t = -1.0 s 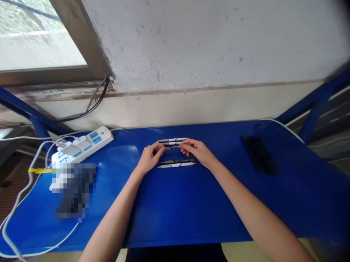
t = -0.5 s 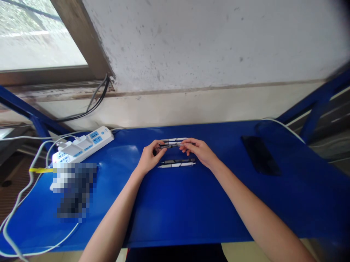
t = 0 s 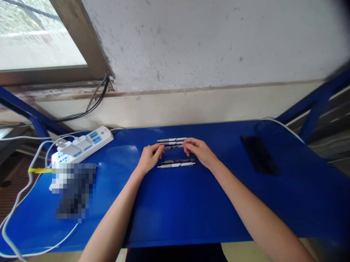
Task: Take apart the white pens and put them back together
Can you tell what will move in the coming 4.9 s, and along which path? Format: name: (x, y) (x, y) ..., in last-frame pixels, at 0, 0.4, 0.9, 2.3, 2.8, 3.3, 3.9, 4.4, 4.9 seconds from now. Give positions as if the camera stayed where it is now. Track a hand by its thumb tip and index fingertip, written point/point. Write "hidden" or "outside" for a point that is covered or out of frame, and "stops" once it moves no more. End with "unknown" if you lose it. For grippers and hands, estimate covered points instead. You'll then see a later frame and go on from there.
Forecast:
gray pen with translucent barrel: (177, 146) (177, 146) (178, 144) (181, 142) (182, 141) (183, 140) (185, 140) (186, 136) (190, 135)
gray pen grip section: hidden hidden hidden (161, 143) (161, 144) (156, 143) (154, 141) (156, 138) (158, 139)
left hand: (164, 146)/(163, 155) (164, 146)/(164, 154) (161, 144)/(161, 152) (158, 142)/(158, 143) (159, 141)/(158, 143) (153, 139)/(153, 140) (152, 138)/(152, 140) (157, 140)/(155, 138) (160, 143)/(157, 137)
right hand: (184, 144)/(183, 145) (185, 145)/(183, 145) (187, 142)/(185, 142) (191, 139)/(189, 139) (190, 139)/(188, 139) (191, 139)/(189, 139) (191, 139)/(189, 139) (190, 140)/(187, 137) (193, 136)/(187, 137)

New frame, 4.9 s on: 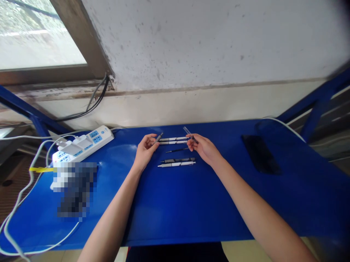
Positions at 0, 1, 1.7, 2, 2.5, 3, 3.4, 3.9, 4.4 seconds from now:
gray pen grip section: (158, 138) (158, 137) (160, 139) (161, 138) (162, 140) (163, 142) (163, 145) (160, 144) (159, 140)
thin black ink refill: (177, 150) (177, 150) (177, 150) (175, 150) (178, 139) (178, 141) (174, 145) (170, 144) (169, 138)
left hand: (160, 142)/(157, 136) (156, 139)/(161, 141) (161, 143)/(159, 142) (160, 141)/(160, 142) (161, 141)/(163, 144) (163, 145)/(164, 143) (164, 144)/(165, 149) (162, 144)/(163, 144) (156, 138)/(157, 148)
right hand: (193, 135)/(188, 136) (197, 136)/(195, 138) (187, 144)/(184, 144) (183, 150)/(182, 149) (186, 142)/(186, 144) (188, 139)/(188, 141) (184, 142)/(181, 147) (194, 137)/(195, 138) (196, 135)/(194, 137)

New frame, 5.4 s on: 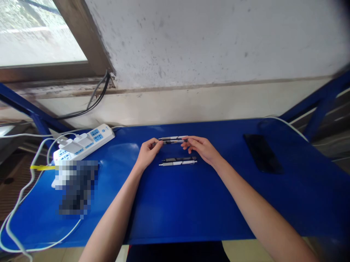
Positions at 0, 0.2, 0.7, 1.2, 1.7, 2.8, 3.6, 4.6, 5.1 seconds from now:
right hand: (189, 140)/(183, 138) (188, 140)/(182, 139) (191, 137)/(185, 137) (191, 137)/(185, 136) (192, 137)/(186, 136) (191, 138)/(185, 137) (194, 134)/(185, 135) (195, 133)/(186, 135) (192, 137)/(185, 138)

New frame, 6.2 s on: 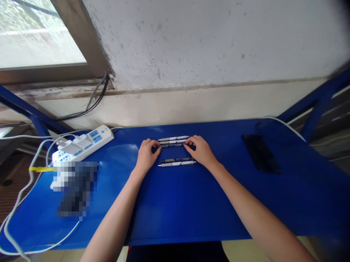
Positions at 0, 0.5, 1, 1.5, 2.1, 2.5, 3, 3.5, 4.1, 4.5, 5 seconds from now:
dark pen with translucent barrel: (178, 159) (176, 160) (175, 155) (174, 151) (174, 149) stops
left hand: (160, 148)/(160, 146) (160, 144)/(160, 146) (170, 151)/(167, 155) (169, 152)/(169, 153) (168, 148)/(165, 156) (167, 148)/(165, 156) (167, 147)/(165, 156) (167, 147)/(165, 156) (169, 152)/(168, 149) (169, 152)/(167, 152) (168, 150)/(168, 152)
right hand: (186, 145)/(186, 146) (179, 155)/(181, 154) (178, 157)/(179, 156) (179, 150)/(178, 153) (182, 145)/(179, 147) (183, 144)/(179, 147) (184, 143)/(180, 148) (184, 143)/(180, 147) (184, 143)/(180, 147) (184, 143)/(180, 145) (185, 143)/(180, 143)

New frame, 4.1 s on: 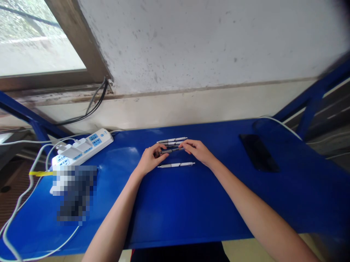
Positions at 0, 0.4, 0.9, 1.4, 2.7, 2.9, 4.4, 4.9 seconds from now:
dark pen with translucent barrel: (173, 150) (174, 149) (174, 149) (174, 149) (174, 151) (174, 151) (180, 148) (181, 146)
left hand: (168, 154)/(166, 150) (168, 153)/(166, 154) (167, 151)/(167, 153) (166, 152)/(166, 151) (164, 154)/(164, 150) (164, 153)/(164, 153) (159, 148)/(160, 148) (157, 148)/(158, 148)
right hand: (183, 144)/(179, 148) (183, 144)/(179, 146) (183, 144)/(179, 144) (183, 146)/(180, 146) (182, 150)/(179, 149) (182, 150)/(179, 149) (188, 143)/(186, 143) (187, 143)/(185, 143)

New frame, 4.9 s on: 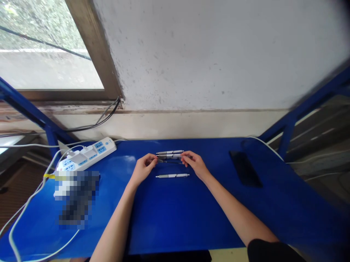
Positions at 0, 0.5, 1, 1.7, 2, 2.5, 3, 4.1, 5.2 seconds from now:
dark pen with translucent barrel: (178, 159) (178, 159) (180, 156) (188, 150) (185, 151) (186, 151) (191, 151) (187, 153) (186, 153)
dark pen grip section: (160, 160) (157, 160) (155, 156) (154, 154) (154, 153) (153, 156) (154, 153) (155, 155) (161, 159)
left hand: (157, 159)/(157, 159) (156, 158)/(156, 159) (153, 156)/(151, 158) (154, 156)/(155, 152) (154, 158)/(153, 153) (156, 158)/(154, 155) (155, 156)/(156, 155) (154, 155)/(156, 159) (160, 160)/(160, 159)
right hand: (184, 157)/(181, 156) (181, 159)/(180, 158) (183, 156)/(182, 155) (190, 151)/(186, 152) (187, 154)/(186, 153) (187, 152)/(187, 152) (192, 153)/(192, 154) (180, 162)/(179, 165) (184, 155)/(183, 157)

